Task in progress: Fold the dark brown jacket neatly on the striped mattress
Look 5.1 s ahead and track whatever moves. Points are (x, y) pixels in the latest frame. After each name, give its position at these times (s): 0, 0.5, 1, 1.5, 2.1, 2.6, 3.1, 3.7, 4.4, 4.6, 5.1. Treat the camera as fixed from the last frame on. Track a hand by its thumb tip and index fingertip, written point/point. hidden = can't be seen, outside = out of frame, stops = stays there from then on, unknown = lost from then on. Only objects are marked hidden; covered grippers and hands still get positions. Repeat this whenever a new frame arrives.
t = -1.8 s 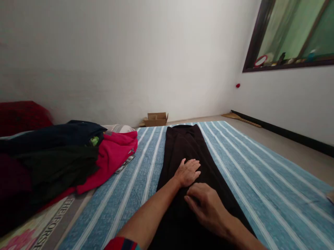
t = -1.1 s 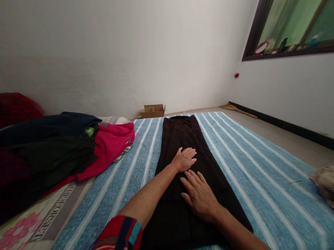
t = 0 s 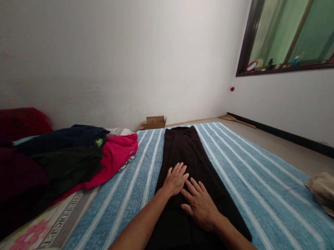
left hand: (187, 175)/(186, 167) (183, 181)/(180, 169) (182, 184)/(180, 173) (180, 184)/(180, 173) unknown

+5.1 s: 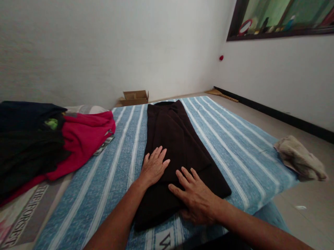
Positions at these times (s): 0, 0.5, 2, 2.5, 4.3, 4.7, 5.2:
dark brown jacket: (175, 160) (175, 160) (175, 160) (175, 160) (181, 144) (180, 146) (178, 146)
left hand: (167, 160)/(166, 150) (167, 163)/(166, 152) (172, 230)/(175, 189) (162, 203)/(174, 184) (168, 182)/(173, 174) (167, 188)/(175, 177) (164, 195)/(175, 177)
right hand: (179, 218)/(168, 187) (180, 219)/(168, 190) (193, 203)/(176, 194) (187, 196)/(177, 184) (195, 188)/(189, 176) (200, 188)/(191, 176) (198, 187)/(194, 182)

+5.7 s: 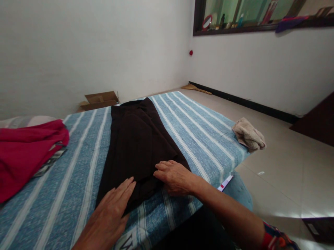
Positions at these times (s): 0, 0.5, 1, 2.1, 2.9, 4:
dark brown jacket: (137, 150) (137, 151) (137, 150) (136, 156) (135, 163) (136, 164)
left hand: (121, 212)/(136, 183) (118, 210)/(135, 184) (121, 203)/(133, 184) (103, 223)/(118, 194) unknown
right hand: (164, 184)/(157, 180) (164, 182)/(155, 179) (164, 183)/(153, 179) (180, 179)/(166, 173) (188, 177)/(180, 163) (180, 170)/(171, 159)

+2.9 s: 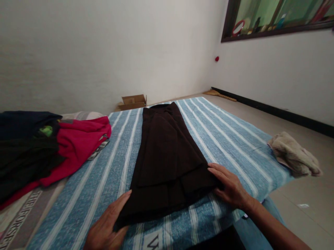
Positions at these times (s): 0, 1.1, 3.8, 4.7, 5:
dark brown jacket: (167, 161) (167, 163) (163, 134) (163, 136) (164, 139)
right hand: (215, 186)/(208, 169) (206, 177)/(197, 163) (176, 113)/(178, 114) (174, 115)/(175, 114) (175, 119)/(176, 117)

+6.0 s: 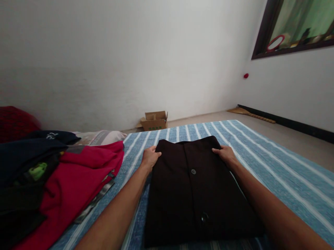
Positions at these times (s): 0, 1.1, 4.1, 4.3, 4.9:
dark brown jacket: (196, 190) (197, 187) (180, 176) (198, 191) (199, 198)
left hand: (162, 154)/(163, 148) (204, 182)/(197, 167) unknown
right hand: (212, 151)/(211, 151) (216, 153)/(216, 155) (200, 216)/(203, 191) (219, 221)/(214, 207) (219, 220)/(215, 215)

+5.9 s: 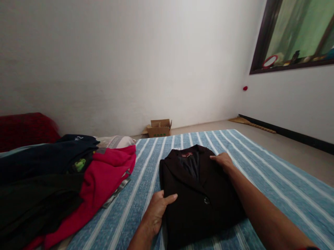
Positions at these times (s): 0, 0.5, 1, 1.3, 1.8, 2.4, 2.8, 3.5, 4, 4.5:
left hand: (180, 197)/(179, 193) (175, 166)/(173, 165) (171, 165)/(170, 161) (171, 162)/(169, 159) (170, 157)/(165, 156) (169, 161)/(165, 156) (168, 160)/(162, 157) (180, 219)/(178, 216) (185, 216)/(181, 210) (185, 210)/(180, 202)
right hand: (210, 157)/(215, 160) (207, 154)/(208, 155) (207, 156)/(205, 153) (207, 155)/(205, 152) (206, 156)/(206, 154) (206, 157)/(205, 152) (208, 157)/(208, 157) (230, 189)/(229, 193) stops

